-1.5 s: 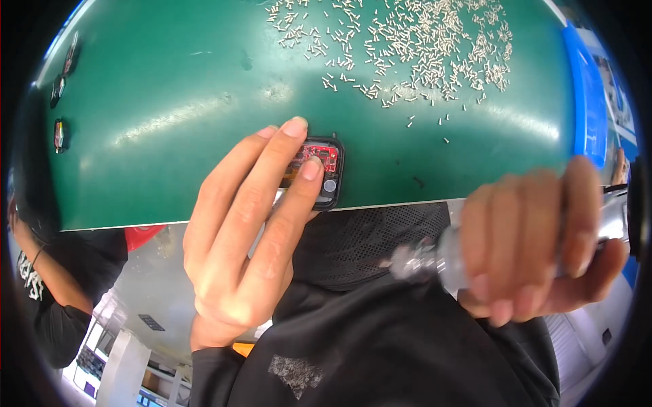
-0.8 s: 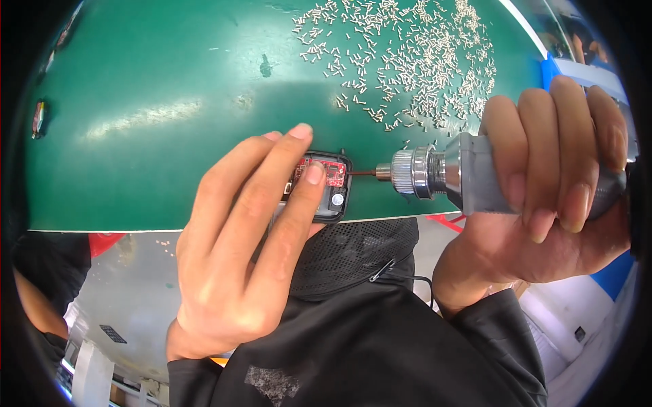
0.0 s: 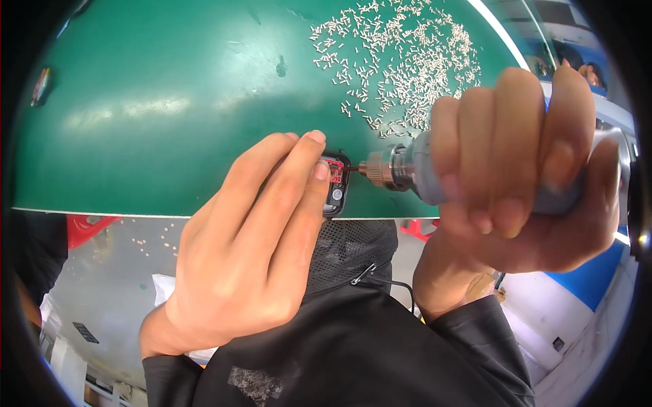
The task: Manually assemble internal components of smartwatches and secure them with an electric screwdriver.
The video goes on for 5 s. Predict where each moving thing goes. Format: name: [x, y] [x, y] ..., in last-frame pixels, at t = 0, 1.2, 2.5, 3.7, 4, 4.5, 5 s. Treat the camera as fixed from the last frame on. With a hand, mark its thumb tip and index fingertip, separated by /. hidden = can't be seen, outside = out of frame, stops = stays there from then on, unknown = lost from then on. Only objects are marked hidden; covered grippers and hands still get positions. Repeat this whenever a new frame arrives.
grey electric screwdriver: [469, 171] [497, 177] [502, 180] hidden hidden hidden hidden
black smartwatch case with red circuit board: [324, 184] [242, 161] hidden hidden hidden hidden hidden
left hand: [300, 209]/[316, 164] [257, 171]/[247, 120] [322, 13]/[335, 3] unknown
right hand: [620, 153]/[573, 182] [526, 164]/[516, 168] [509, 174]/[500, 177] unknown

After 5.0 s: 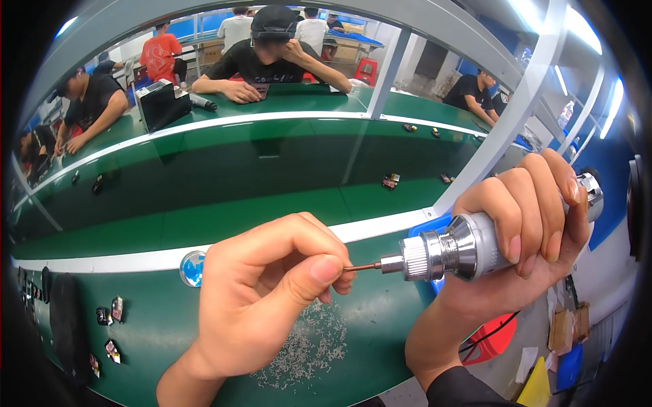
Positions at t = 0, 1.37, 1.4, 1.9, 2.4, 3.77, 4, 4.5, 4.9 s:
grey electric screwdriver: [499, 237] [574, 244] [572, 245] [555, 218] [564, 203] [446, 368] [453, 353] [444, 347] [440, 352]
black smartwatch case with red circuit board: [390, 180] [372, 183] [370, 182] [374, 236] [376, 325] [380, 369] stops
tiny silver screw: [345, 269] [519, 191] [515, 192] [477, 173] hidden hidden [392, 368] hidden hidden
left hand: [342, 261]/[338, 272] [361, 193]/[361, 182] [361, 193]/[360, 182] [359, 181]/[362, 166] [349, 327]/[372, 307] [358, 380]/[366, 366] [353, 381]/[365, 366] [350, 382]/[369, 365] [356, 385]/[372, 365]
right hand: [587, 197]/[575, 194] [593, 258]/[594, 241] [592, 259]/[591, 241] [596, 211]/[593, 225] [579, 172]/[569, 177] [456, 357]/[435, 369] [493, 327]/[467, 342] [481, 319]/[454, 334] [480, 323]/[451, 339]

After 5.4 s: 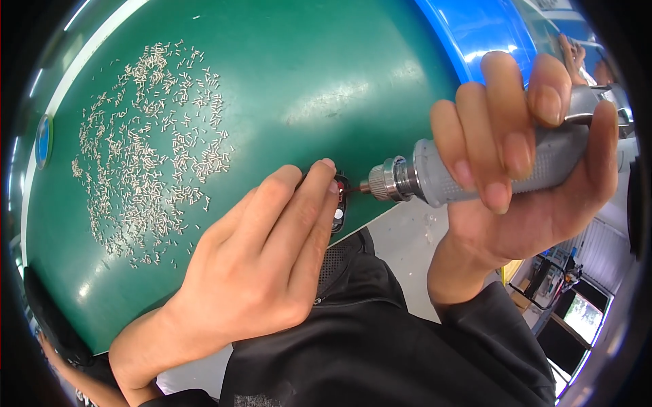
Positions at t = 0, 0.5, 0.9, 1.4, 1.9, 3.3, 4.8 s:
grey electric screwdriver: [499, 163] [497, 159] [498, 164] [481, 192] [479, 185] [498, 177] [503, 170]
left hand: [297, 227]/[323, 183] [299, 225]/[323, 182] [301, 230]/[320, 185] [293, 234]/[321, 183] [293, 234]/[319, 185] [299, 240]/[316, 187] [303, 245]/[312, 206]
right hand: [593, 118]/[551, 126] [606, 121]/[555, 121] [611, 131]/[559, 125] [597, 127]/[560, 142] [594, 122]/[561, 132] [601, 131]/[575, 136] [590, 163]/[544, 150]

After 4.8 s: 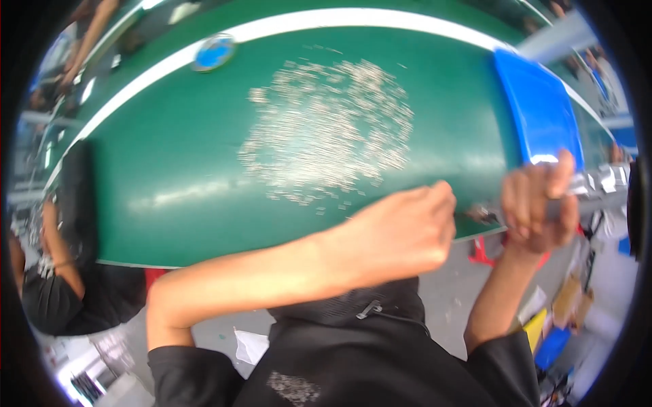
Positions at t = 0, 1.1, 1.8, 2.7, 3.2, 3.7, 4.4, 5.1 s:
grey electric screwdriver: [545, 198] [510, 202] [507, 209] [492, 242] [495, 229] [499, 194] [499, 195] [504, 238]
black smartwatch case with red circuit board: hidden outside outside outside outside outside outside [466, 179]
tiny silver screw: hidden hidden [343, 234] [366, 264] [398, 248] [402, 211] [408, 217] [439, 268]
left hand: [415, 242]/[434, 216] [238, 108]/[245, 96] [329, 231]/[333, 218] [360, 259]/[369, 269] [387, 254]/[384, 245] [319, 58]/[316, 52] outside [420, 194]/[453, 169]
right hand: [578, 194]/[560, 191] [533, 181]/[523, 186] [550, 175]/[538, 182] [571, 211]/[556, 214] [562, 201]/[547, 205] [516, 178]/[506, 179] [504, 185]/[496, 187] [501, 238]/[492, 242]

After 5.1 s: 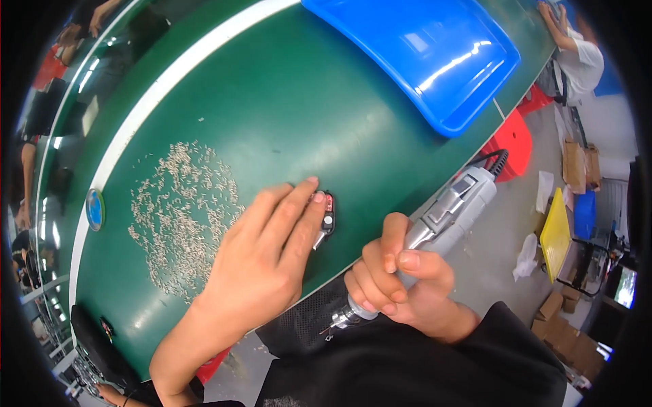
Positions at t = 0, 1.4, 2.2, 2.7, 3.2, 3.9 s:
grey electric screwdriver: [413, 249] [441, 209] [396, 250] [413, 202] [407, 196] [420, 259]
black smartwatch case with red circuit board: [322, 216] [335, 252] [332, 260] [139, 318] [112, 324] [112, 324]
tiny silver screw: [321, 333] [336, 243] hidden hidden hidden hidden
left hand: [304, 236]/[320, 194] [308, 272]/[322, 239] [326, 275]/[330, 244] [165, 323]/[139, 306] [168, 274]/[163, 270] [283, 310]/[278, 310]
right hand: [407, 253]/[396, 263] [525, 148]/[463, 183] [433, 221]/[410, 241] [444, 149]/[432, 169] [427, 152]/[420, 169] [498, 187]/[475, 213]

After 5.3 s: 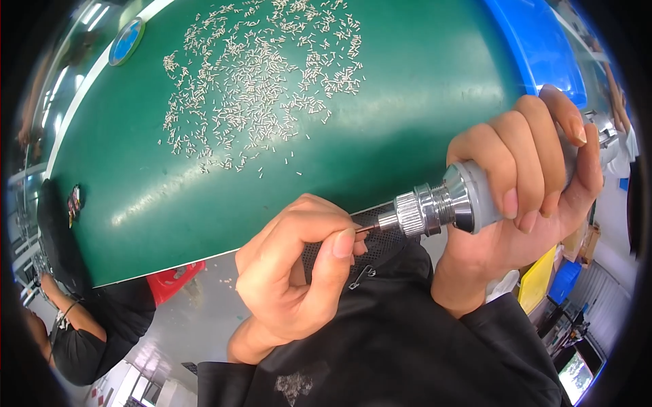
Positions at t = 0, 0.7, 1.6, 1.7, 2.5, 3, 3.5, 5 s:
grey electric screwdriver: [504, 183] [510, 118] [503, 114] [510, 121] [506, 182] [517, 175] [579, 145] [583, 112]
black smartwatch case with red circuit board: outside outside outside outside [467, 131] [460, 139] stops
tiny silver screw: [356, 231] [383, 156] hidden hidden hidden hidden [487, 136] hidden
left hand: [346, 229]/[346, 230] [220, 0]/outside outside outside [426, 163]/[447, 129] [416, 176]/[435, 135] [403, 168]/[428, 135] [406, 189]/[440, 140]
right hand: [592, 132]/[579, 136] [525, 97]/[513, 102] [490, 102]/[478, 112] [497, 114]/[485, 123] [495, 173]/[483, 186] [501, 183]/[488, 184] unknown

